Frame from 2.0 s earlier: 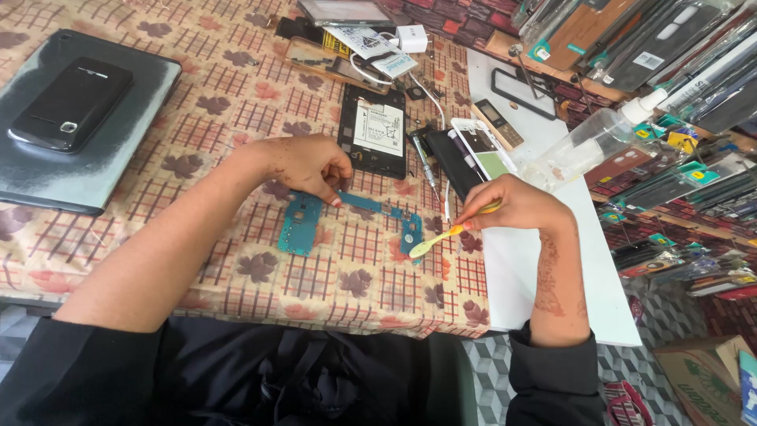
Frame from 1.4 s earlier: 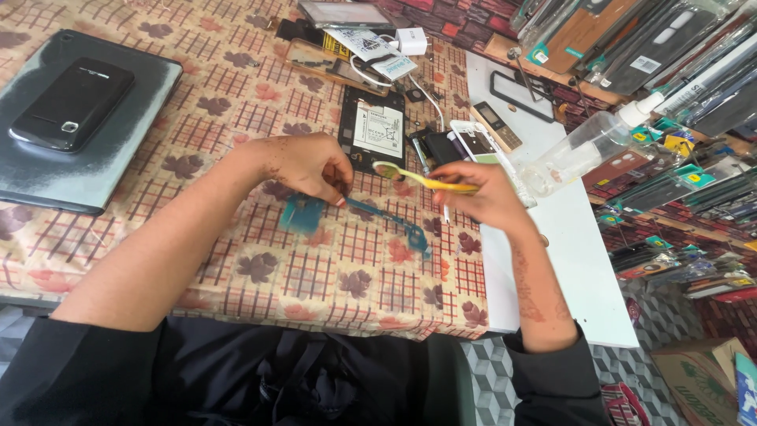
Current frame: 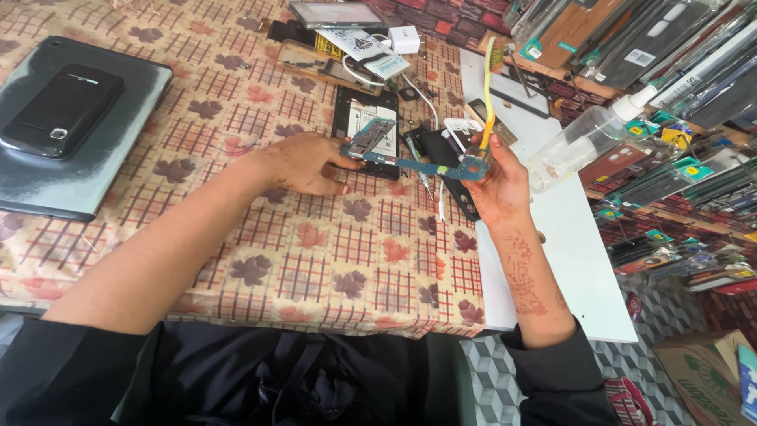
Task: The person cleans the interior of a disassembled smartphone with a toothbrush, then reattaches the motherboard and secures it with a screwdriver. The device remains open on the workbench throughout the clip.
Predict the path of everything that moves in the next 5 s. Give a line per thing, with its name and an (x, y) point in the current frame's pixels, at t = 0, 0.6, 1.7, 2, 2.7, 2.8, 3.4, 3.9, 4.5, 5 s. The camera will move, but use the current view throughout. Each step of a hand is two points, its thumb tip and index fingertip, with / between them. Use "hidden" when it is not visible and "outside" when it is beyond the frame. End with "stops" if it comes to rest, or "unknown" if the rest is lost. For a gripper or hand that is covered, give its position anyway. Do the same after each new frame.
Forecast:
yellow and orange toothbrush: (490, 109) (521, 105) (447, 134) (412, 161) (427, 163) (426, 163) (429, 164) (431, 165) (431, 157) (446, 141)
blue phone motherboard: (414, 164) (431, 160) (420, 135) (420, 129) stops
open black smartphone with white battery: (365, 133) (362, 154) (348, 204) (348, 204) (347, 205) (347, 205) (347, 205) (347, 205) (349, 205) (353, 199)
left hand: (343, 194)/(359, 170) (340, 202)/(318, 198) (337, 214)/(348, 129) (333, 215)/(339, 144) (337, 191)/(325, 118) (335, 184)/(322, 117) (313, 128)/(307, 128) (302, 121)/(299, 122) (303, 126)/(306, 133) (320, 130)/(324, 130)
right hand: (497, 136)/(479, 141) (520, 136)/(499, 138) (447, 152)/(448, 155) (418, 181)/(410, 190) (435, 167)/(429, 186) (435, 168)/(428, 188) (436, 167)/(429, 182) (439, 166)/(427, 180) (438, 162)/(422, 170) (449, 156)/(435, 161)

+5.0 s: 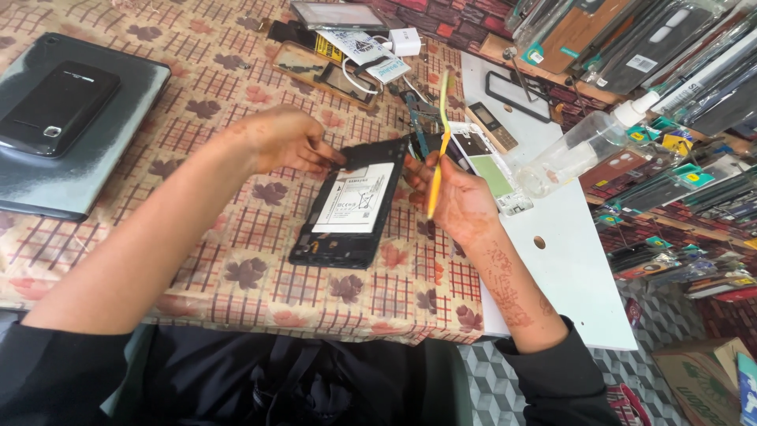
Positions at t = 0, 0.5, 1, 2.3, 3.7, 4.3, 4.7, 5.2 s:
yellow and orange toothbrush: (445, 144) (419, 150) (450, 124) (442, 150) (400, 150) (400, 135) (426, 140) (398, 137)
open black smartphone with white battery: (351, 202) (355, 221) (354, 211) (362, 177) (368, 197) stops
left hand: (318, 133)/(323, 132) (337, 152)/(334, 123) (361, 185)/(368, 174) (356, 162)/(365, 135) (368, 180)/(377, 153) (367, 181)/(378, 159) stops
right hand: (448, 159)/(433, 165) (420, 171)/(408, 175) (439, 150)/(425, 151) (455, 151)/(456, 147) (420, 160)/(414, 145) (416, 149)/(413, 135) (448, 143)/(441, 132) (419, 151)/(413, 138)

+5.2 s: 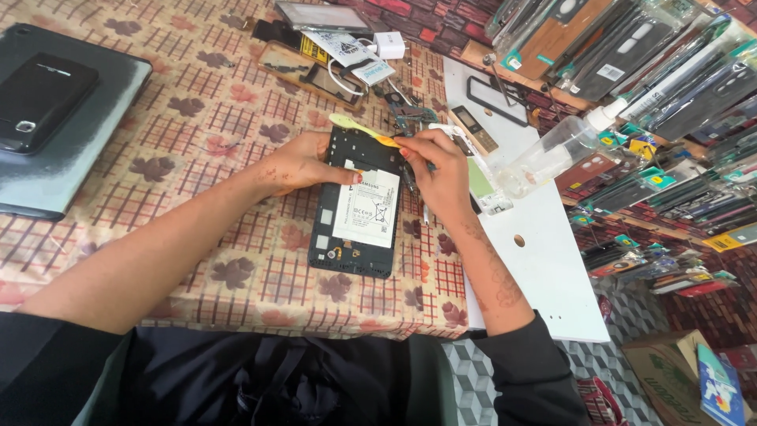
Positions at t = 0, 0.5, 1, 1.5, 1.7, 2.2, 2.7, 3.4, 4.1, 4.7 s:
yellow and orange toothbrush: (384, 140) (444, 152) (399, 145) (455, 156) (450, 152) (449, 169) (446, 148) (425, 162) (431, 150) (431, 155)
right hand: (405, 154)/(399, 141) (460, 155)/(455, 144) (418, 157)/(411, 142) (470, 162)/(468, 149) (466, 159)/(463, 146) (462, 171)/(460, 159) (461, 155)/(459, 143) (442, 169)/(437, 157) (451, 155)/(446, 143) (449, 159)/(444, 149)

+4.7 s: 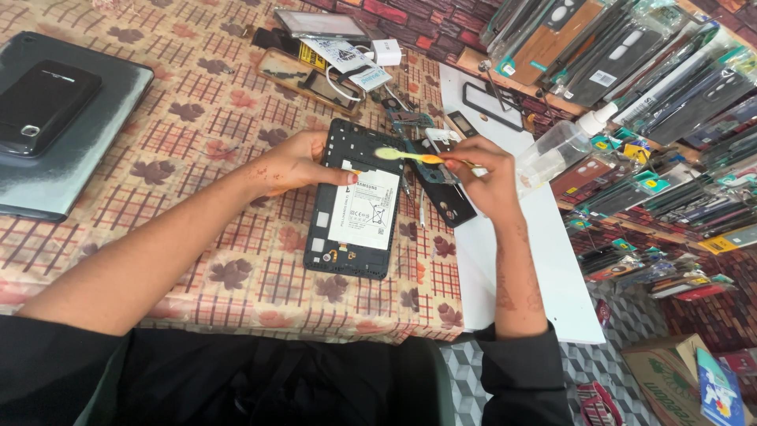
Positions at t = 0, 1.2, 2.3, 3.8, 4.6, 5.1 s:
yellow and orange toothbrush: (429, 159) (401, 161) (422, 163) (403, 142) stops
right hand: (447, 163)/(441, 152) (423, 166)/(418, 154) (441, 164)/(437, 156) (427, 147)/(422, 144) stops

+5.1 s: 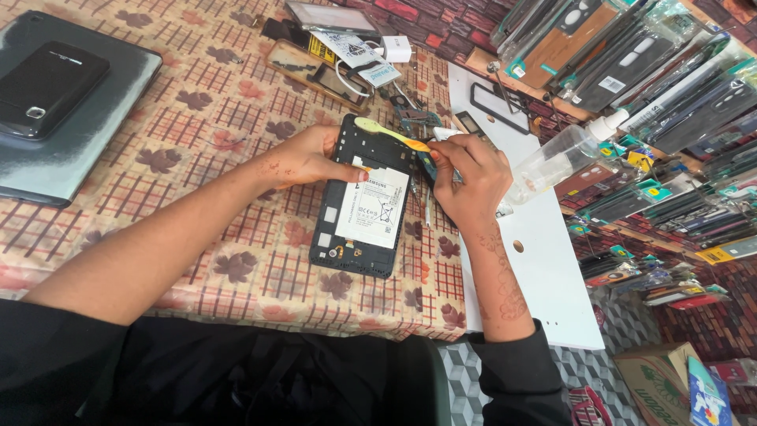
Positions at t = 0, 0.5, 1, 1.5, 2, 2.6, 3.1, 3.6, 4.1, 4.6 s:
yellow and orange toothbrush: (414, 144) (407, 139) (403, 146) (384, 193) (392, 170) (388, 168) (366, 228) (373, 197) (366, 221) (382, 223)
open black smartphone with white battery: (361, 198) (362, 198) (359, 199) (359, 200) (358, 197) (354, 197) (347, 195) stops
left hand: (361, 178)/(371, 160) (361, 180)/(372, 160) (360, 182)/(372, 163) (330, 106)/(365, 146) (346, 136)/(352, 149) (340, 135)/(341, 124) (342, 145)/(341, 136) (337, 152)/(332, 133) (334, 153)/(323, 127) (329, 153)/(325, 140)
right hand: (439, 150)/(434, 147) (428, 150)/(425, 142) (424, 157)/(420, 145) (417, 191)/(398, 185) (415, 175)/(410, 166) (407, 178)/(404, 167) (387, 237)/(377, 224) (399, 205)/(390, 193) (388, 225)/(377, 212) (403, 225)/(391, 214)

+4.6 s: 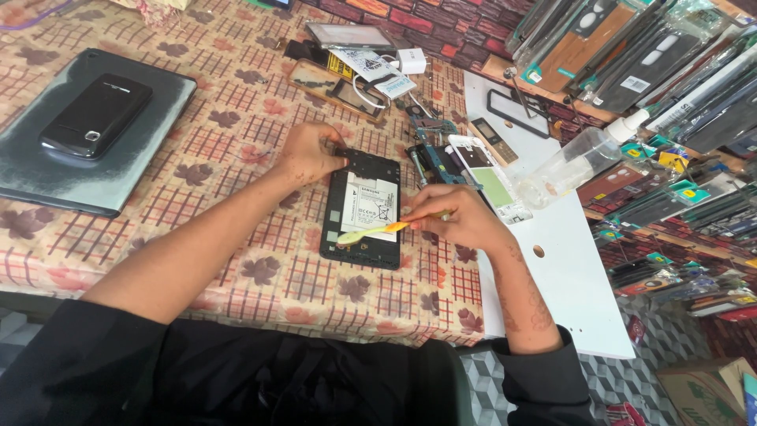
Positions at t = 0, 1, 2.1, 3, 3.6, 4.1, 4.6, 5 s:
yellow and orange toothbrush: (395, 226) (392, 232) (429, 223) (422, 226) (434, 232) (433, 219) (442, 218) (447, 215)
left hand: (344, 163)/(341, 150) (354, 160)/(350, 151) (350, 187)/(346, 171) stops
right hand: (416, 228)/(403, 217) (408, 236)/(397, 222) (444, 223)/(437, 211) (440, 226)/(429, 215) (450, 232)/(440, 220) (446, 217)/(440, 207) (458, 216)/(450, 206) (463, 216)/(456, 205)

